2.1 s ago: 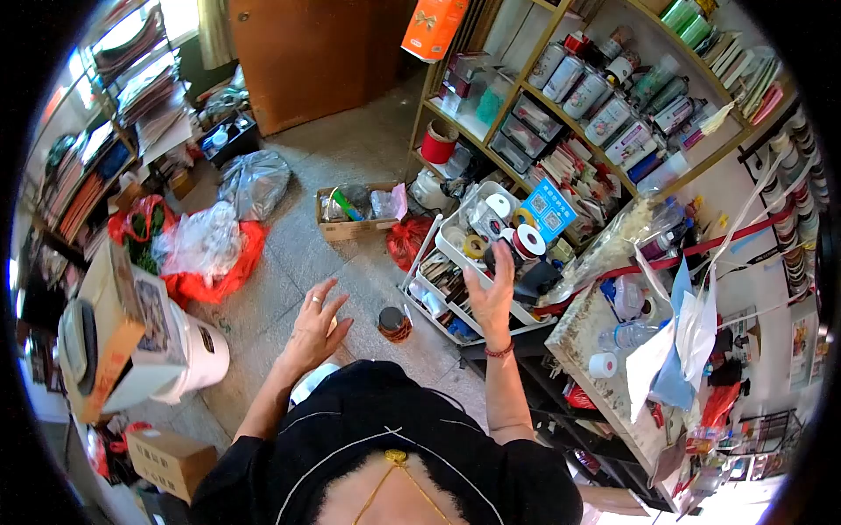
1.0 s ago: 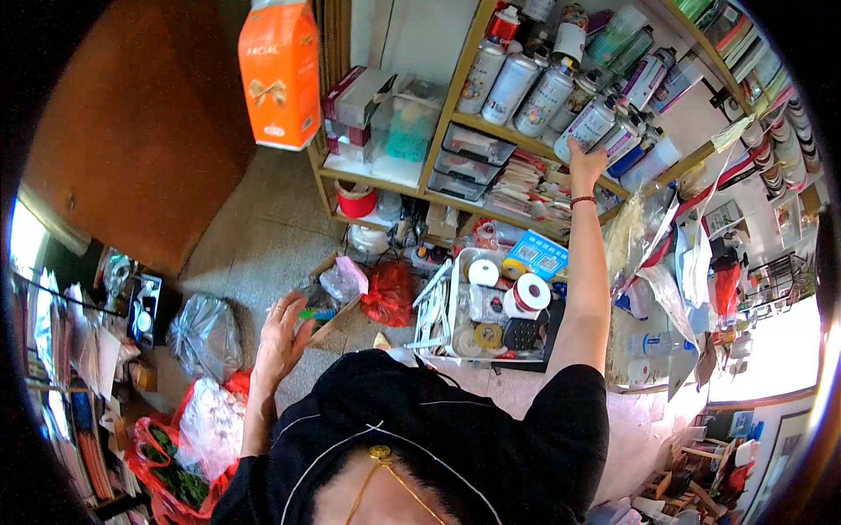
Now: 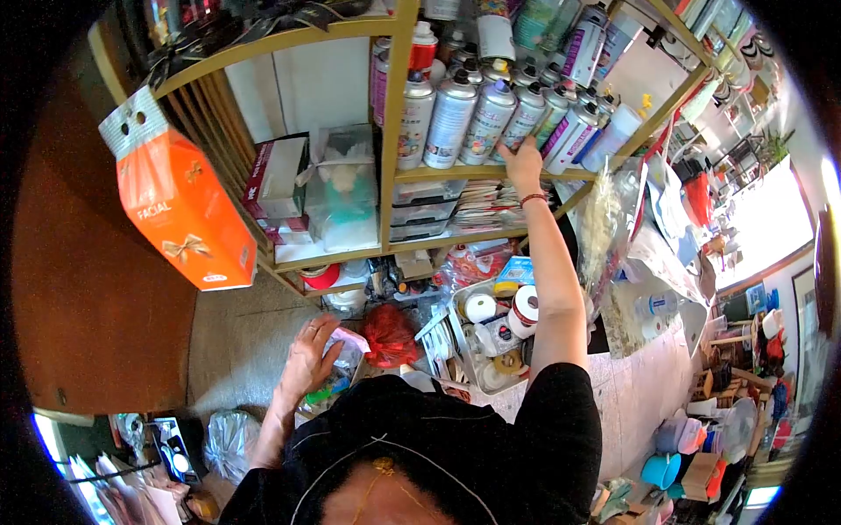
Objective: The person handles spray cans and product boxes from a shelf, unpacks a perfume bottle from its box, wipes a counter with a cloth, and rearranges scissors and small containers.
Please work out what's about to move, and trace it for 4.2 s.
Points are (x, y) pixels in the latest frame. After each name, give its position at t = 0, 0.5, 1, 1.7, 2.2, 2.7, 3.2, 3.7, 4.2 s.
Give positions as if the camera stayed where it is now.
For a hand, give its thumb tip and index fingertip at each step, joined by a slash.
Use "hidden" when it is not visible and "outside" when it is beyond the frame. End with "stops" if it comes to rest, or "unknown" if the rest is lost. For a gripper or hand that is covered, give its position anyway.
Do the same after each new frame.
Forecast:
white spray can with purple label: (570, 136) (568, 135) (530, 162) (406, 245) (380, 256) (383, 252) (369, 257) (356, 264) (374, 247)
white spray can with multicolored top: (495, 29) (495, 29) (495, 29) (498, 25) (487, 1) (453, 12) (491, 33) stops
left hand: (339, 346)/(336, 325) (390, 321)/(390, 299) (460, 273)/(450, 221) (445, 261)/(403, 223) (422, 270)/(376, 236) (429, 268)/(382, 231) (421, 271)/(379, 237) (409, 273)/(365, 241) (434, 259)/(390, 225)
right hand: (498, 148)/(523, 143) (553, 143)/(581, 145) (524, 190)/(546, 169) (490, 24)/(513, 30) (462, 4)/(480, 6) (422, 22)/(437, 23) (565, 33)/(597, 44) (566, 49)/(599, 58) (571, 54)/(605, 60)

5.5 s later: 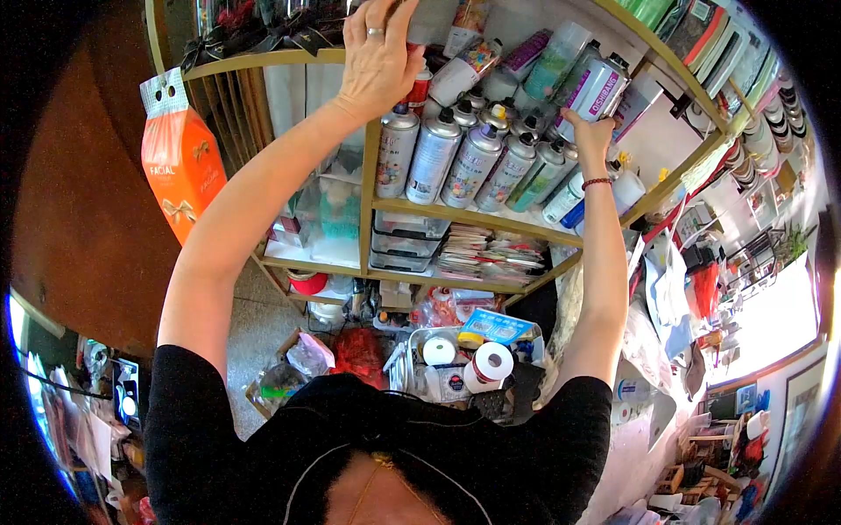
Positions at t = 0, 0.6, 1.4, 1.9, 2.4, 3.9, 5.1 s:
white spray can with purple label: (593, 94) (576, 87) (553, 245) (525, 339) (525, 345) hidden hidden
green spray can: (537, 177) (537, 177) (537, 177) (537, 177) (537, 177) (537, 177) (339, 386)
left hand: (418, 49)/outside (397, 43)/(418, 6) (404, 51)/(414, 12) unknown
right hand: (568, 110)/(591, 114) (546, 107)/(588, 115) (555, 129)/(568, 129) unknown

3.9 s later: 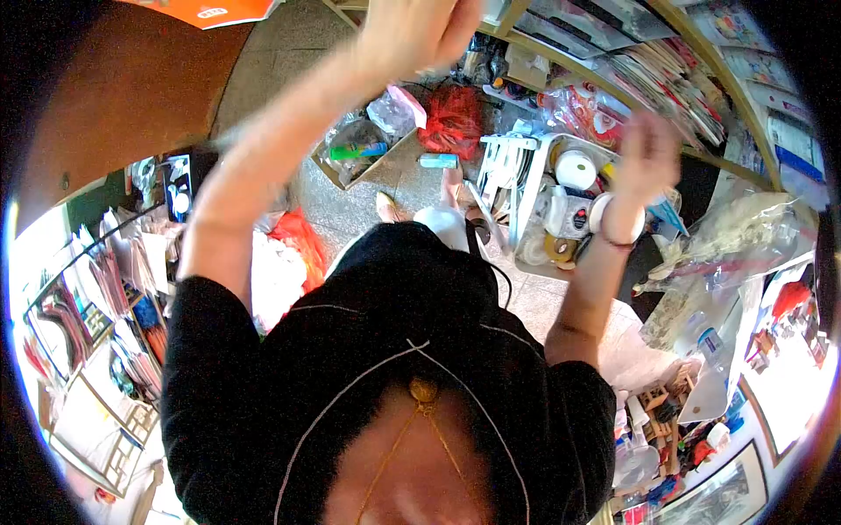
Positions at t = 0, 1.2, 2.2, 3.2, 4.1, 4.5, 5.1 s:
green spray can: (438, 161) (431, 160) (389, 123) hidden hidden hidden hidden

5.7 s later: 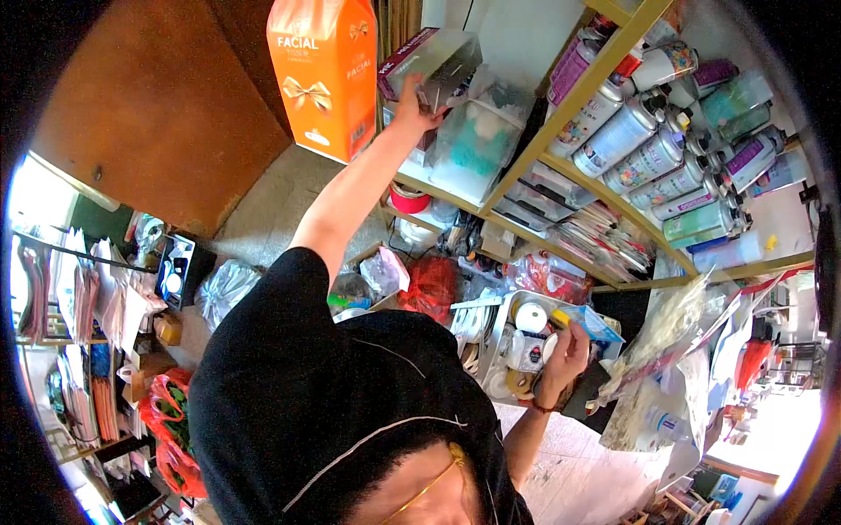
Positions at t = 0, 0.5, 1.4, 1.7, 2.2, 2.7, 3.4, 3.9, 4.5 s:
maroon and silver PQQ product box: (431, 68) (460, 190) (503, 242) (500, 242) (491, 242) (487, 254) (497, 264) (510, 269) (508, 264)
left hand: (416, 76)/(431, 89) (401, 219)/(411, 205) (435, 257)/(448, 224) (433, 259)/(446, 224) (425, 257)/(439, 227) (403, 235)/(439, 224) (437, 255)/(455, 233) (459, 279)/(478, 243) (470, 263)/(515, 224)
right hand: (567, 333)/(571, 324) (527, 263)/(527, 238) (532, 288)/(545, 263) (528, 289)/(543, 264) (519, 286)/(536, 259) (517, 305)/(542, 265) (543, 302)/(540, 275) (543, 288)/(527, 266) (504, 287)/(457, 282)

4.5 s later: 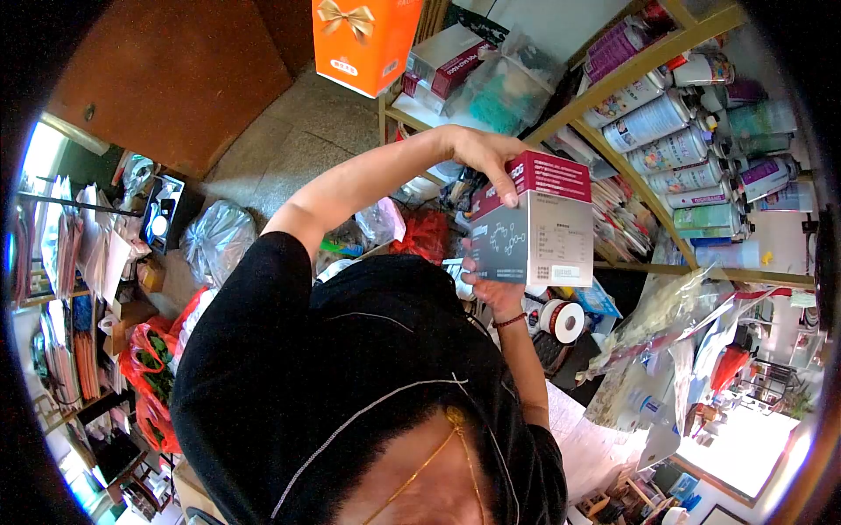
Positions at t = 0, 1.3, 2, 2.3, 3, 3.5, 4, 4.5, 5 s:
maroon and silver PQQ product box: (532, 220) (552, 223) (527, 226) (545, 222) (547, 232) (519, 273) (470, 387) (460, 507) outside
left hand: (513, 210)/(552, 180) (533, 213)/(535, 153) (508, 227)/(540, 165) (510, 228)/(539, 166) (527, 208)/(544, 176) (513, 264)/(538, 251) (471, 366)/(493, 366) (465, 494)/(487, 499) outside
right hand: (524, 244)/(477, 232) (560, 269)/(571, 245) (536, 277)/(579, 235) (541, 265)/(589, 232) (549, 266)/(589, 234) (524, 300)/(560, 266) (456, 404)/(505, 390) (443, 515)/outside outside

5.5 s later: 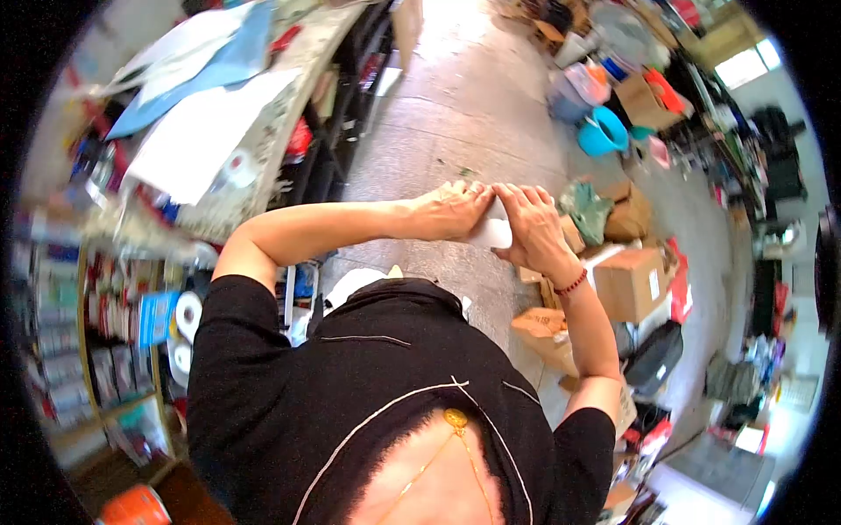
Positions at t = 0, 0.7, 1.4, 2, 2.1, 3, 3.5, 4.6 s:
maroon and silver PQQ product box: (489, 226) (583, 129) (650, 95) (675, 111) (679, 118) (726, 171) (739, 185) (745, 166)
left hand: (475, 217)/(483, 198) (578, 116)/(565, 127) (639, 88)/(636, 94) (669, 98)/(666, 104) (674, 106)/(672, 111) (731, 171)/(729, 170) (742, 184)/(740, 182) (747, 164)/(743, 161)
right hand: (504, 245)/(502, 189) (606, 152)/(623, 108) (655, 98)/(658, 110) (675, 111)/(672, 115) (680, 118)/(677, 123) (726, 171)/(728, 181) (738, 184)/(740, 196) (747, 173)/(743, 171)

